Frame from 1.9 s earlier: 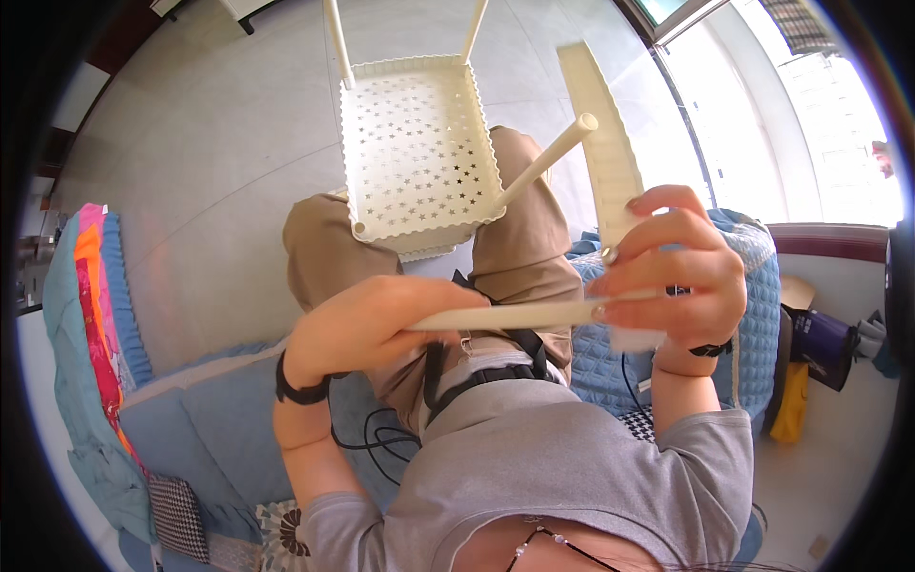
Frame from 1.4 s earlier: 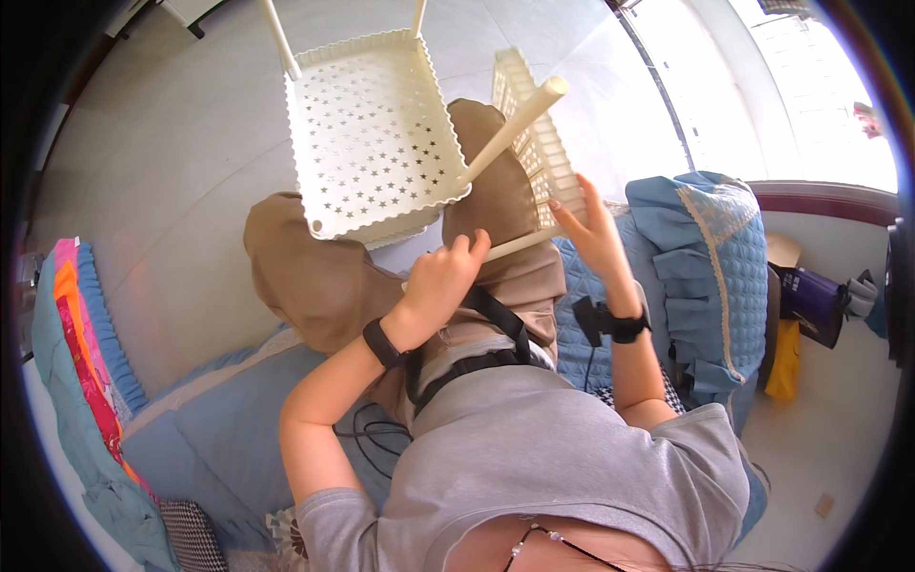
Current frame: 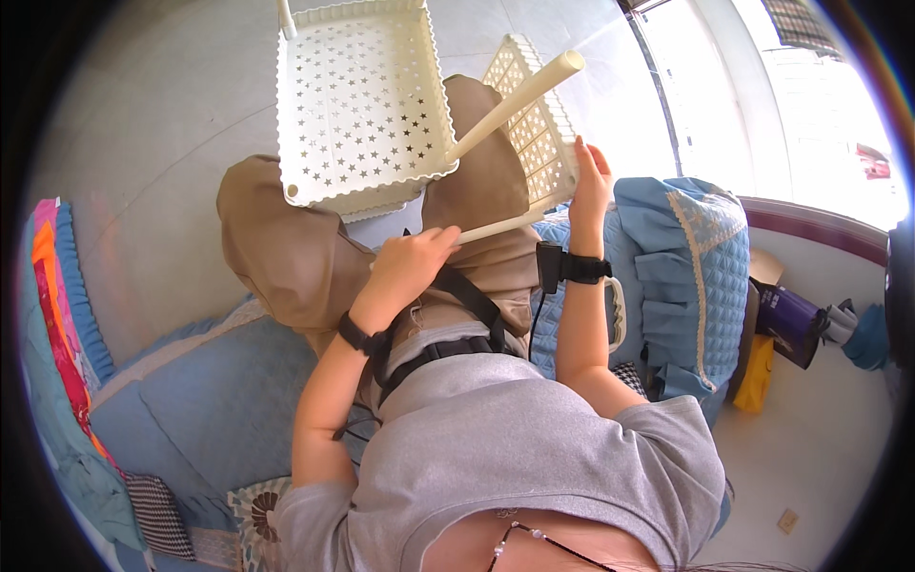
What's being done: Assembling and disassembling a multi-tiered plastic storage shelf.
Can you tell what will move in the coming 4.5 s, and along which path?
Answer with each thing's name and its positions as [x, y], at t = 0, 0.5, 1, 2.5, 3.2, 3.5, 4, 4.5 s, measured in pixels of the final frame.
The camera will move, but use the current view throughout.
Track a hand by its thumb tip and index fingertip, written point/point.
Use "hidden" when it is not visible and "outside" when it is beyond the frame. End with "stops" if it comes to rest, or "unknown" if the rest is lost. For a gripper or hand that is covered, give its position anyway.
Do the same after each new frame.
cream perforated plastic tray: [532, 126] [546, 108] [715, 168] [737, 289] stops
cream plastic rod: [479, 232] [398, 233] [192, 163] [206, 165] [197, 171] [192, 166] [686, 365] [741, 305]
left hand: [459, 248]/[456, 237] [364, 237]/[364, 225] [195, 151]/[198, 172] [206, 155]/[221, 145] [201, 161]/[217, 149] [226, 162]/[243, 143] [338, 172]/[348, 149] [260, 186]/[261, 157]
right hand: [585, 138]/[575, 143] [606, 132]/[596, 131] [744, 216]/[739, 205] [721, 336]/[722, 330] [722, 292]/[741, 290] [503, 241]/[507, 225] [619, 281]/[633, 258] [742, 311]/[748, 305]

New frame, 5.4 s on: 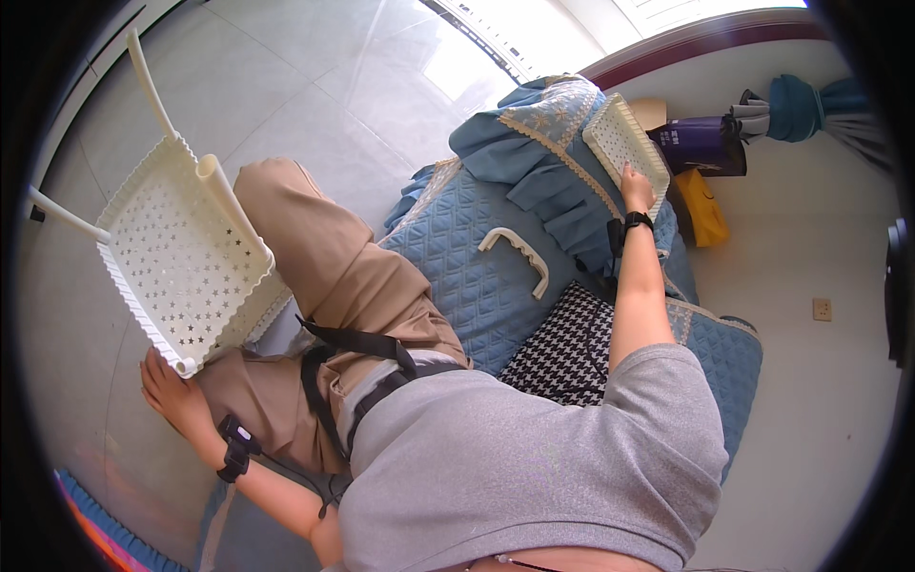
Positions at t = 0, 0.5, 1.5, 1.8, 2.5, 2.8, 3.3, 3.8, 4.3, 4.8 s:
cream plastic tiered shelf: [186, 257] [186, 257] [195, 244] [193, 243] [190, 232] stops
cream plastic rod: [233, 209] [233, 209] [285, 275] [269, 305] [277, 264] [268, 265] [280, 264] [277, 269] [274, 273] [259, 288]
right hand: [628, 155]/[630, 167] [585, 114]/[587, 108] [298, 264]/[308, 267] [289, 286]/[295, 287] [254, 276]/[274, 290] [257, 299]/[262, 310] [265, 288]/[279, 270] [266, 292]/[272, 279] [274, 292]/[261, 277] [271, 284]/[258, 268]

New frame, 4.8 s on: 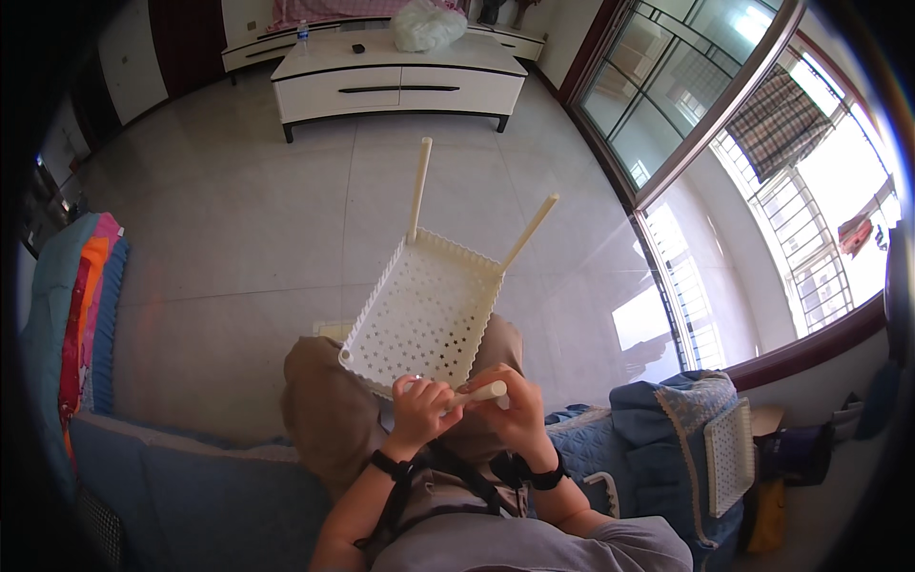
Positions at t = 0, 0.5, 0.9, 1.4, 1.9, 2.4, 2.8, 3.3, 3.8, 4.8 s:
cream plastic tiered shelf: [423, 315] [421, 315] [422, 317] [421, 316] [420, 316] [426, 313] [432, 315] [426, 311] [433, 311] [402, 300]
cream plastic rod: [473, 395] [475, 395] [476, 401] [478, 399] [486, 392] [598, 366] [744, 457] [727, 458] [729, 449] hidden
left hand: [464, 401]/[455, 396] [465, 400]/[455, 397] [463, 400]/[454, 395] [465, 399]/[455, 395] [465, 398]/[456, 392] [461, 393]/[450, 392] [458, 392]/[447, 389] [453, 390]/[446, 386] [458, 390]/[450, 385] [351, 363]/[357, 359]
right hand: [476, 398]/[482, 384] [477, 402]/[471, 392] [477, 409]/[493, 381] [486, 394]/[497, 379] [498, 399]/[478, 380] [562, 335]/[566, 305] [739, 417]/[741, 412] [724, 429]/[723, 430] [733, 429]/[728, 434] [507, 329]/[534, 296]

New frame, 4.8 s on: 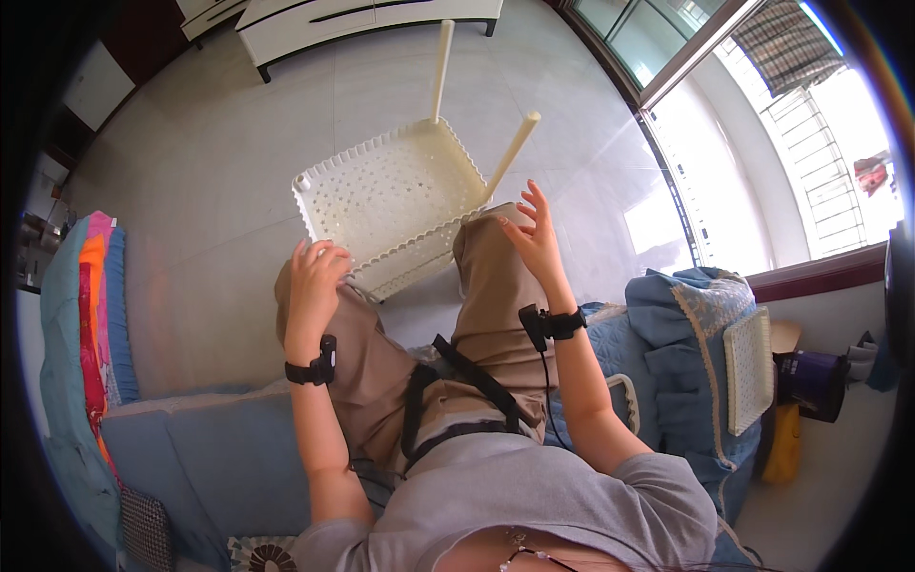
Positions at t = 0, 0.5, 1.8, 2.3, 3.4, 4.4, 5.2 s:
cream plastic tiered shelf: [390, 197] [380, 200] [394, 215] [394, 215] [396, 221] [382, 201] [381, 203]
cream plastic rod: [512, 156] [462, 215] [490, 271] [491, 275] [455, 298] [469, 211] [441, 234]
left hand: [344, 272]/[350, 266] [439, 273]/[430, 229] [460, 292]/[455, 281] [459, 295]/[452, 286] [461, 305]/[444, 298] [466, 259]/[431, 229] [445, 275]/[421, 258]
right hand: [507, 216]/[533, 180] [457, 249]/[455, 236] [477, 270]/[477, 260] [483, 283]/[473, 269] [494, 294]/[487, 306] [426, 214]/[442, 246] [408, 273]/[409, 265]

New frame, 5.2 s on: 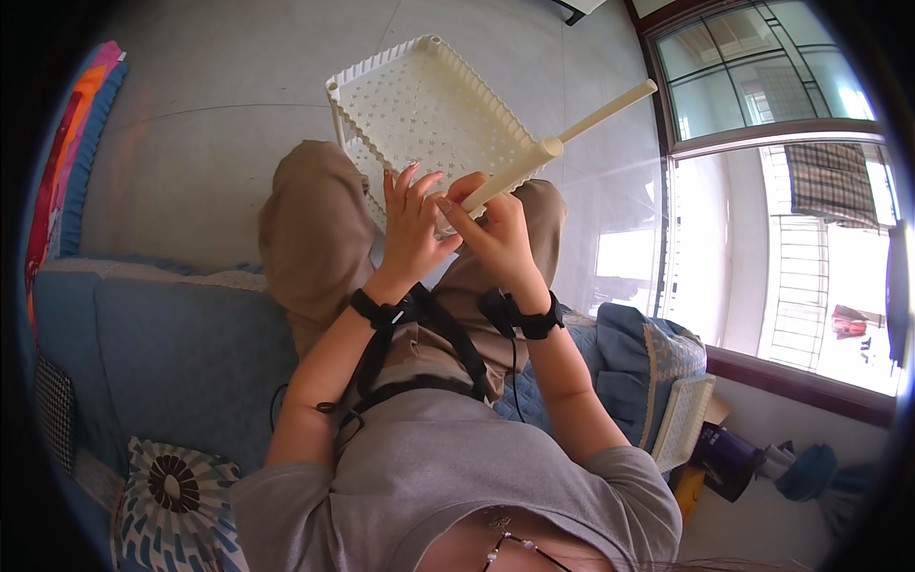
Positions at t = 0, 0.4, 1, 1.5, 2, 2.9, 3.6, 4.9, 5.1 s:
cream plastic tiered shelf: [433, 120] [431, 125] [436, 131] [452, 133] [456, 136] [451, 134] hidden [456, 142] [448, 141]
cream plastic rod: [503, 180] [510, 193] [598, 183] [669, 321] [681, 426] [681, 411] [682, 410] hidden hidden
left hand: [462, 221]/[452, 193] [461, 226]/[447, 215] [463, 228]/[445, 220] [457, 224]/[434, 218] stops
right hand: [448, 204]/[451, 196] [462, 221]/[468, 202] [535, 202]/[544, 169] [665, 343]/[670, 339] [678, 434]/[682, 431] [686, 398]/[683, 394] [688, 399]/[680, 396] [692, 341]/[694, 337] [645, 249]/[659, 239]

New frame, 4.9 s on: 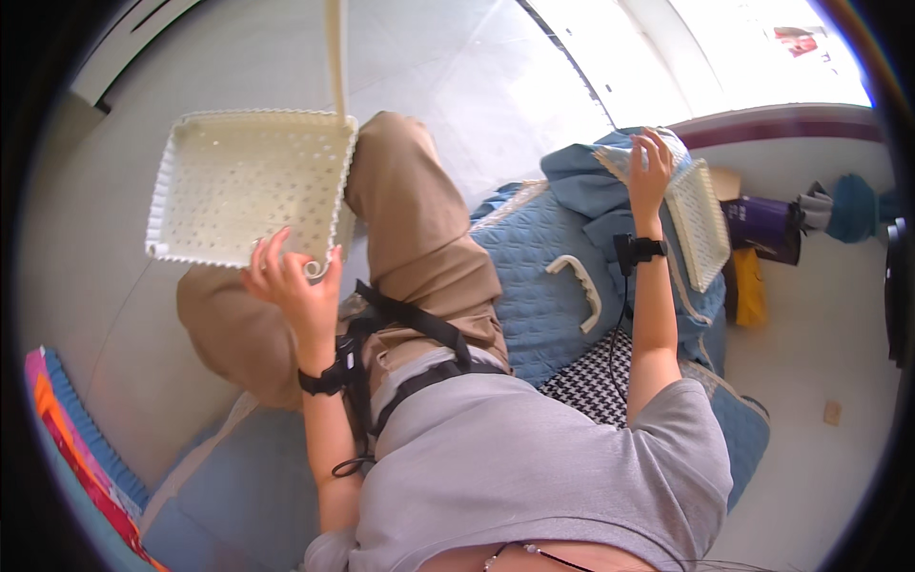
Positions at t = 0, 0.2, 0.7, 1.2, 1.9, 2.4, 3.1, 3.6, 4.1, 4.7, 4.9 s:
cream plastic tiered shelf: [253, 189] [248, 194] [205, 190] [253, 167] [283, 167] [282, 158] [282, 181] [273, 177] [271, 180] [272, 179] [266, 186]
cream plastic rod: [337, 54] [337, 54] [259, 184] [279, 216] [362, 276] [369, 250] [359, 280] [344, 266] stops
left hand: [329, 247]/[304, 267] [331, 251]/[307, 267] [247, 279]/[234, 288] [338, 251]/[307, 222] [362, 255]/[352, 244] [355, 259]/[346, 251] [369, 263]/[358, 245] [358, 259]/[348, 249] [360, 256]/[348, 258] [359, 266]/[349, 248] [363, 263]/[358, 238]
right hand: [642, 144]/[642, 139] [514, 99]/[521, 77] [275, 171]/[281, 175] [285, 214]/[296, 222] [330, 270]/[359, 273] [335, 262]/[356, 267] [326, 280]/[367, 284] [334, 264]/[338, 243] [338, 271]/[341, 249] [346, 272]/[338, 251] [355, 246]/[348, 226]

